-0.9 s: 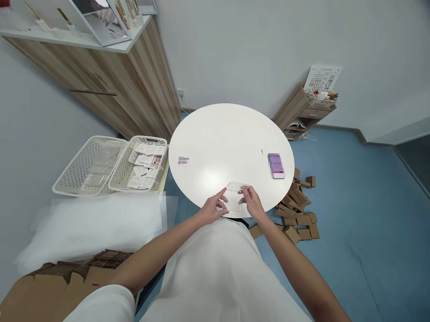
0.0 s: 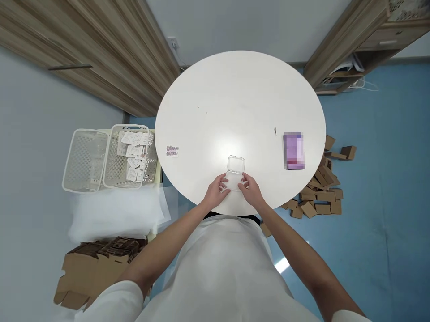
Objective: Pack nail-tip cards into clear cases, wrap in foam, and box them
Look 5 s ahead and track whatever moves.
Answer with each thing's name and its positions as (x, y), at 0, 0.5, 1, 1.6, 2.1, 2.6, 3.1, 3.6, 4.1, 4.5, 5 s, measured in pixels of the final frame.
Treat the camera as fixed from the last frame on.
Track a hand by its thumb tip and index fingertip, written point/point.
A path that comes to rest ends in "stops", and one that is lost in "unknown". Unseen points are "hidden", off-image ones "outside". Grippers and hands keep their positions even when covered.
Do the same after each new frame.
card of purple nail tips: (172, 150) (172, 150) (172, 150) (172, 150) (172, 150) (173, 151) (172, 151) (197, 171) (233, 184) (237, 178) (236, 175)
left hand: (229, 190)/(226, 174) (230, 185)/(225, 170) (231, 189)/(228, 173) (213, 187)/(211, 174) (171, 167)/(167, 155) (171, 157)/(170, 144) (170, 158)/(168, 146) (190, 180)/(192, 163) (225, 192)/(228, 176) (230, 188)/(232, 172) (228, 183)/(231, 169)
right hand: (240, 184)/(242, 173) (240, 181)/(243, 168) (243, 187)/(243, 175) (246, 181)/(253, 170) (196, 175)/(200, 166) (178, 159)/(181, 143) (176, 164)/(180, 143) (204, 180)/(205, 161) (239, 193)/(240, 177) (244, 187)/(244, 173) (242, 183)/(242, 169)

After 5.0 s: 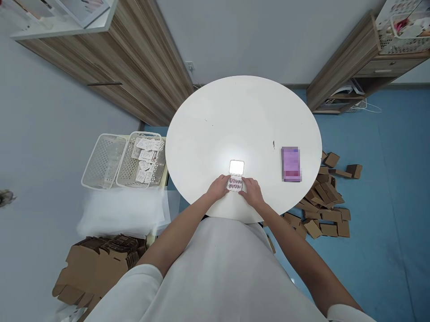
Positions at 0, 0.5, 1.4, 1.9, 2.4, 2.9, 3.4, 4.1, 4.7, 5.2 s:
clear plastic hinged case: (236, 175) (236, 175) (232, 186) (219, 218) (205, 233) (201, 239) (198, 230) (195, 224) (220, 220) (237, 216)
card of purple nail tips: (235, 183) (236, 183) (231, 193) (218, 226) (203, 239) (202, 238) (198, 231) (196, 223) (220, 219) (238, 215)
left hand: (228, 191)/(231, 177) (229, 191)/(232, 176) (224, 196)/(224, 183) (204, 230)/(212, 207) (188, 237)/(199, 218) (183, 232)/(196, 217) (187, 240)/(196, 219) (186, 230)/(193, 236) (210, 228)/(212, 235) (216, 225)/(221, 210)
right hand: (241, 191)/(241, 178) (242, 190)/(242, 177) (237, 203)/(239, 186) (230, 218)/(231, 204) (216, 236)/(219, 217) (215, 239)/(212, 224) (205, 245)/(215, 222) (197, 241)/(211, 220) (225, 235)/(233, 217) (245, 228)/(248, 214)

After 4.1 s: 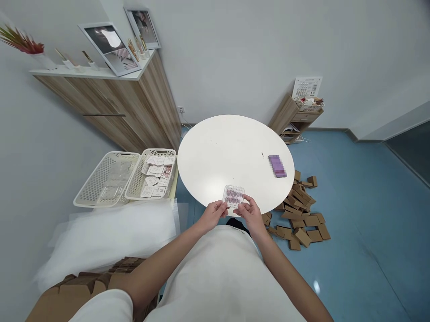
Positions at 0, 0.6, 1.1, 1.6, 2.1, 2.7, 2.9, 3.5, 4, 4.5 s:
clear plastic hinged case: (233, 197) (251, 189) (259, 190) (251, 189) (220, 182) (193, 173) (193, 170) stops
card of purple nail tips: (233, 197) (251, 189) (259, 190) (251, 190) (220, 182) (193, 173) (193, 170) stops
left hand: (227, 203)/(229, 213) (246, 196)/(246, 206) (248, 195)/(246, 190) (247, 198)/(241, 190) (217, 189)/(212, 184) (191, 175)/(187, 174) (191, 173)/(187, 171) (192, 176)/(184, 171) (200, 198)/(196, 197) (224, 215)/(216, 208)
right hand: (240, 204)/(242, 196) (258, 195)/(258, 189) (268, 194)/(265, 190) (259, 195)/(257, 189) (226, 190)/(227, 179) (195, 179)/(200, 172) (194, 176)/(200, 170) (195, 179)/(203, 171) (224, 198)/(221, 193) (245, 200)/(241, 199)

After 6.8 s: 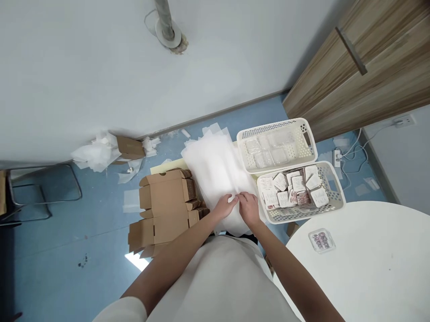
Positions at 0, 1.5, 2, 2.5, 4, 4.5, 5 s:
white foam sheet: (218, 177) (234, 249) outside outside outside (340, 319) outside
left hand: (238, 198)/(233, 196) (236, 244)/(228, 218) unknown
right hand: (242, 201)/(235, 196) (277, 297)/(265, 279) outside outside outside outside outside

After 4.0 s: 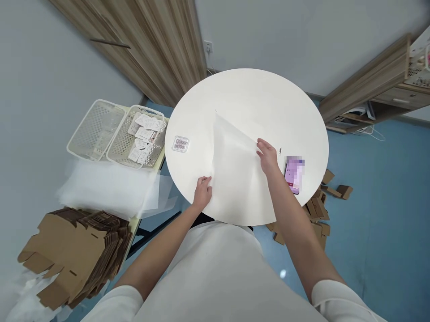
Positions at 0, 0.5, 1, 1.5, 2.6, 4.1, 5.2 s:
clear plastic hinged case: (181, 144) (181, 144) (181, 144) (181, 144) (181, 144) (226, 184) (224, 204)
card of purple nail tips: (181, 144) (181, 144) (181, 144) (181, 144) (181, 144) (226, 184) (225, 203)
white foam sheet: (239, 174) (232, 170) (239, 169) (238, 167) stops
left hand: (209, 187)/(212, 178) (206, 185)/(209, 177) (206, 185)/(210, 176) (212, 178)/(214, 168) (190, 171)/(181, 156) (212, 184)/(220, 179) (213, 204)/(215, 199)
right hand: (261, 146)/(260, 141) (250, 166)/(257, 157) (266, 143)/(269, 136) (230, 200)/(233, 183) (205, 179)/(216, 163) (234, 197)/(236, 186) (235, 205)/(231, 206)

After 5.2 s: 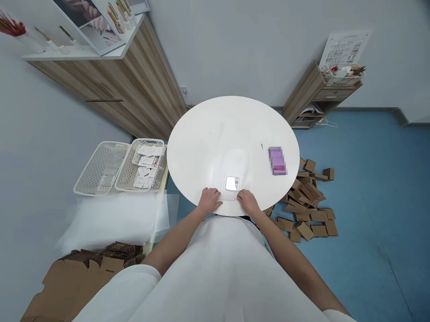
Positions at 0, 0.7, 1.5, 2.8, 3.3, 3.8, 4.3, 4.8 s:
clear plastic hinged case: (232, 183) (232, 183) (232, 183) (228, 202) (228, 195) (229, 191) (228, 191) (224, 200)
white foam sheet: (232, 165) (234, 170) (233, 169) (230, 173) (231, 166) (231, 167) (231, 169) (228, 178)
left hand: (221, 202)/(222, 198) (215, 199)/(217, 201) (215, 192)/(215, 191) (224, 205)/(228, 201) (225, 195)/(227, 191) (215, 187)/(214, 188) (221, 199)/(229, 189) (221, 203)/(224, 198)
right hand: (240, 197)/(237, 200) (245, 206)/(243, 206) (246, 200)/(245, 198) (233, 208)/(234, 203) (235, 195)/(234, 195) (244, 189)/(241, 186) (234, 201)/(233, 193) (231, 205)/(231, 200)

